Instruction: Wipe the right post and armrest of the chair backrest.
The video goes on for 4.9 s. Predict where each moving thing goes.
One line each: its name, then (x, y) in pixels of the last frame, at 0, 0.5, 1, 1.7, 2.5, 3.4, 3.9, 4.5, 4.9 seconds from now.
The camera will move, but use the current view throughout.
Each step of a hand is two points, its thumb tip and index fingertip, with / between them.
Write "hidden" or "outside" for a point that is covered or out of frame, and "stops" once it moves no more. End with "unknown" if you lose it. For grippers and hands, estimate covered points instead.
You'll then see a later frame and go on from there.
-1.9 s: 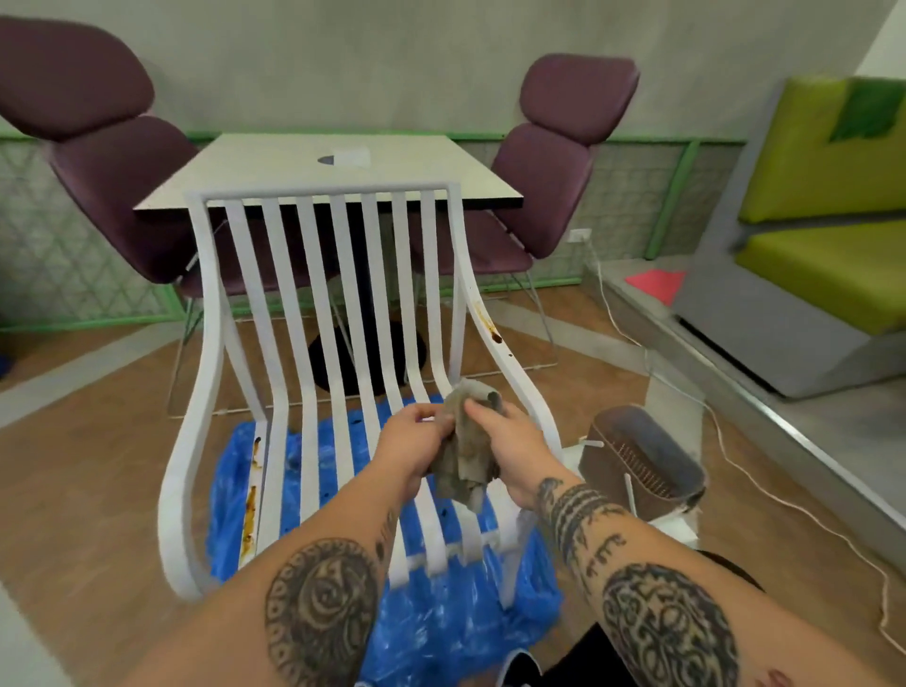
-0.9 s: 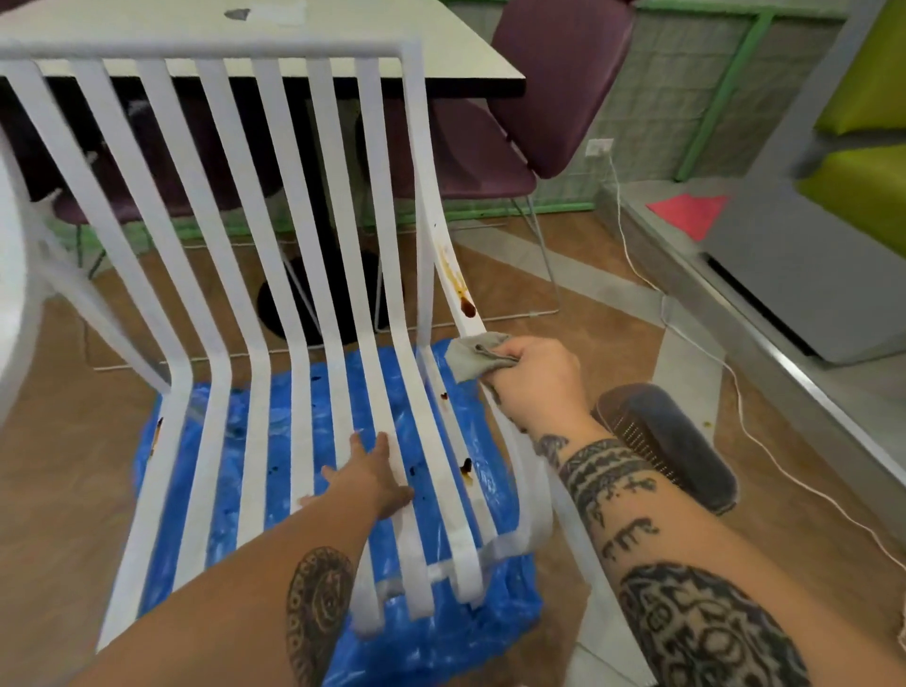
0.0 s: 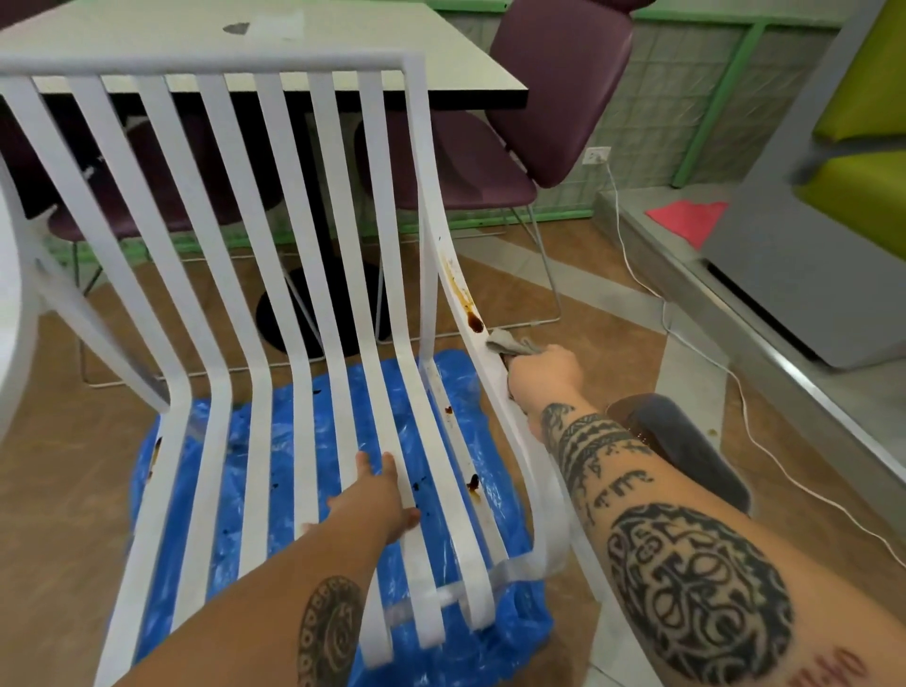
grey cleaning cloth: (511, 346) (489, 339) (491, 346) (474, 333) (461, 301) (450, 269) (451, 263) (447, 252) (447, 249)
left hand: (411, 512)/(382, 451) (410, 512)/(383, 449) (420, 511)/(379, 465) (400, 285)/(406, 278) (376, 95)/(347, 41) (381, 102)/(352, 37) (419, 137)/(356, 50) (421, 110)/(345, 32) (434, 145)/(376, 39)
right hand: (515, 359)/(519, 354) (503, 356)/(505, 351) (501, 322)/(492, 362) (472, 324)/(483, 327) (459, 296)/(471, 302) (432, 265)/(457, 271) (436, 254)/(460, 271) (435, 248)/(458, 253) (433, 241)/(457, 254)

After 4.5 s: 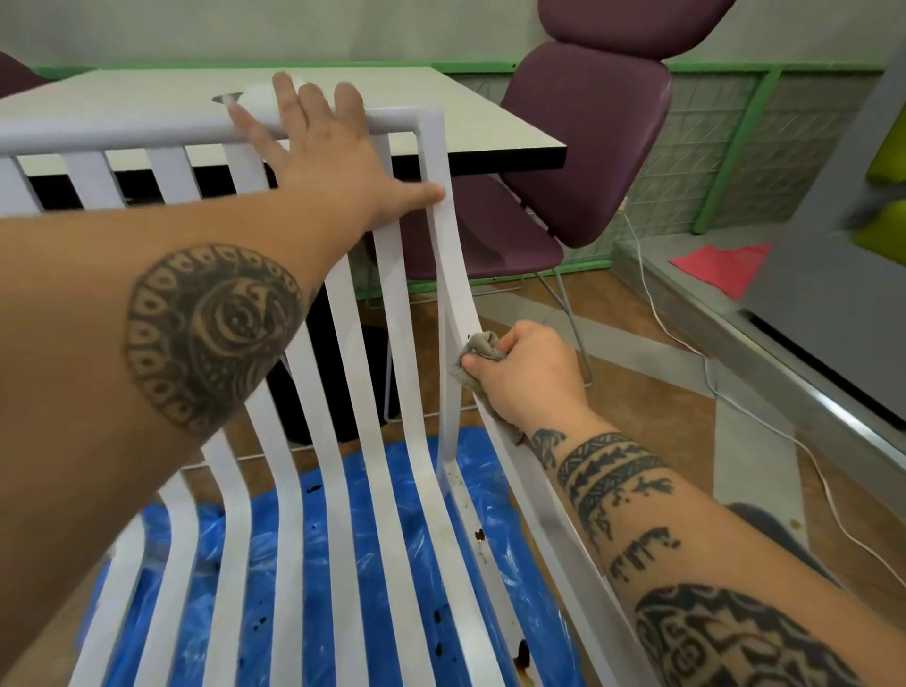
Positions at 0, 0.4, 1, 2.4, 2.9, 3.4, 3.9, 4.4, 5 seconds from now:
grey cleaning cloth: (480, 357) (480, 354) (490, 361) (467, 321) (485, 391) (467, 390) (486, 410) (546, 544) outside
left hand: (441, 179)/(342, 91) (458, 220)/(381, 97) (457, 217)/(378, 95) (454, 220)/(377, 95) (454, 221)/(379, 96) (446, 224)/(379, 94) (455, 223)/(398, 131) (510, 448)/(504, 427) (600, 651)/(619, 683)
right hand: (464, 352)/(495, 358) (461, 344)/(495, 360) (473, 347)/(505, 360) (465, 313)/(468, 305) (494, 380)/(487, 369) (482, 383)/(468, 377) (493, 398)/(487, 392) (559, 528)/(546, 524) outside

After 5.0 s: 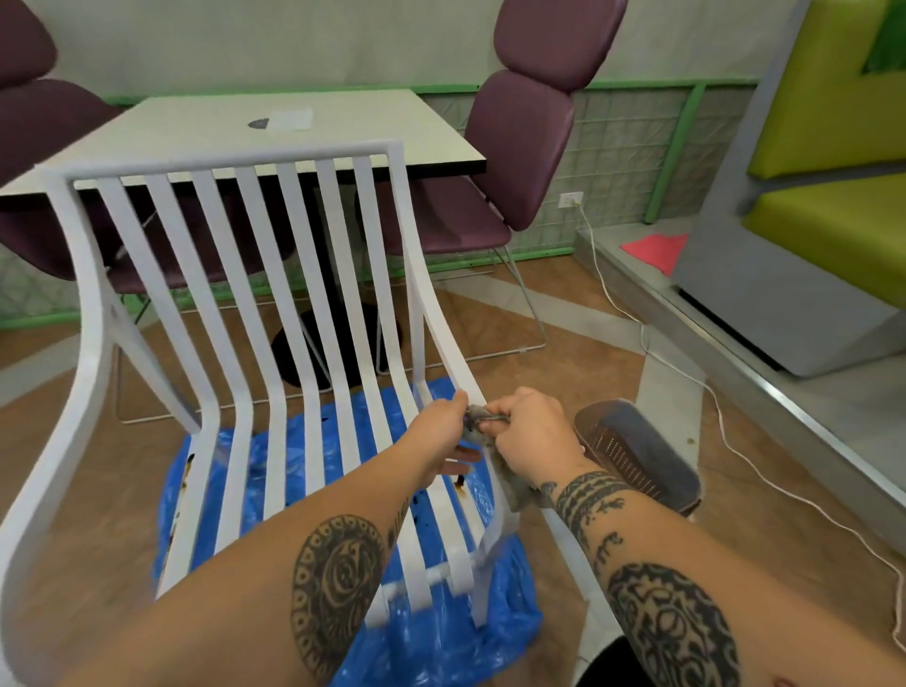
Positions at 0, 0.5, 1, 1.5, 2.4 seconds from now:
grey cleaning cloth: (490, 439) (534, 507) (516, 427) (514, 498) (543, 486)
left hand: (461, 391)/(476, 416) (465, 437)/(477, 486) (460, 414)/(469, 418) (525, 463)/(526, 455) (498, 431)/(497, 459)
right hand: (483, 417)/(476, 413) (527, 482)/(520, 485) (517, 369)/(511, 360) (531, 444)/(529, 438) (544, 455)/(550, 463)

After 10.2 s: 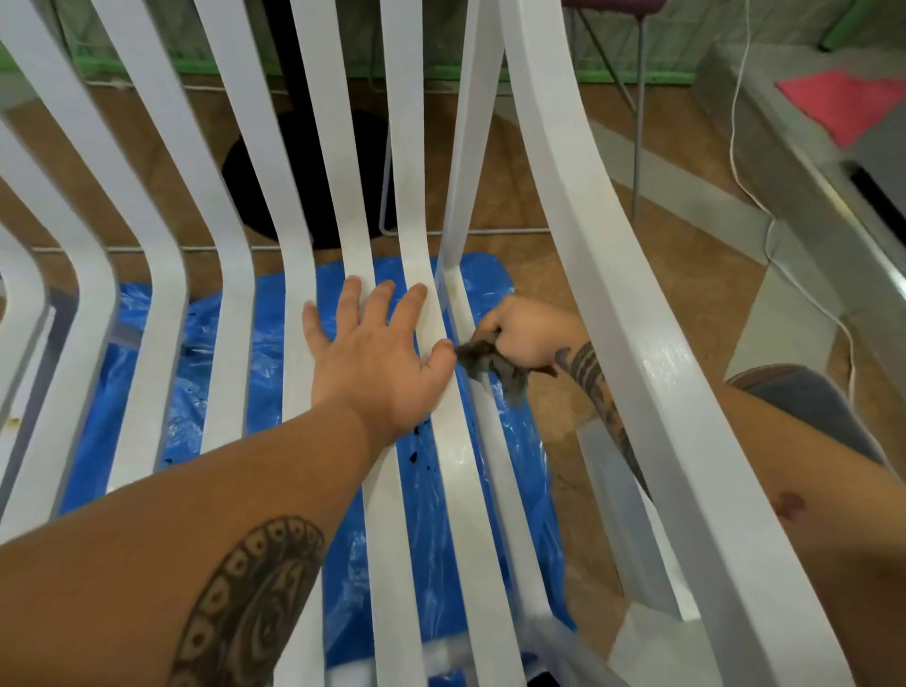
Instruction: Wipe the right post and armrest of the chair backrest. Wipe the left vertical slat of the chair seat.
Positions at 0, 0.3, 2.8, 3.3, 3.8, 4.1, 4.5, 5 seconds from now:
grey cleaning cloth: hidden hidden hidden hidden (606, 550) outside hidden hidden
left hand: (442, 334)/(417, 279) (441, 333)/(415, 278) (439, 345)/(413, 291) (444, 339)/(412, 285) (399, 446)/(398, 382) (515, 392)/(526, 430) unknown

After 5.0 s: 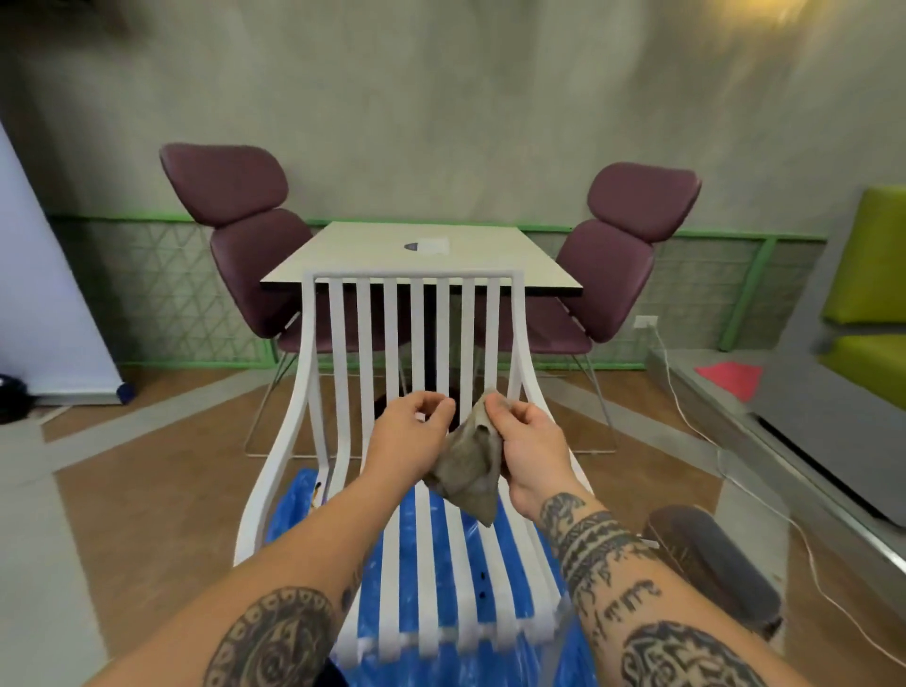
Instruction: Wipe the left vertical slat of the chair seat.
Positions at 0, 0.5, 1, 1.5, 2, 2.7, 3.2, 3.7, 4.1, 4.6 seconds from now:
grey cleaning cloth: (469, 462) (454, 421) (455, 431) (451, 438) (448, 461) (476, 431) (486, 399) (504, 432) (531, 437) (524, 419)
left hand: (451, 395)/(453, 402) (413, 387)/(428, 381) (430, 358)/(437, 358) (450, 353)/(437, 358) (472, 347)/(472, 354) (502, 374)/(506, 372) (404, 302)/(427, 310) (479, 338)/(488, 345) (497, 352)/(511, 409) (490, 327)/(510, 346)
right hand: (485, 397)/(482, 408) (517, 395)/(503, 379) (516, 383)/(521, 370) (472, 365)/(468, 362) (444, 386)/(467, 372) (518, 350)/(484, 362) (587, 325)/(552, 336) (545, 348)/(514, 350) (547, 362)/(529, 366) (558, 347)/(550, 367)

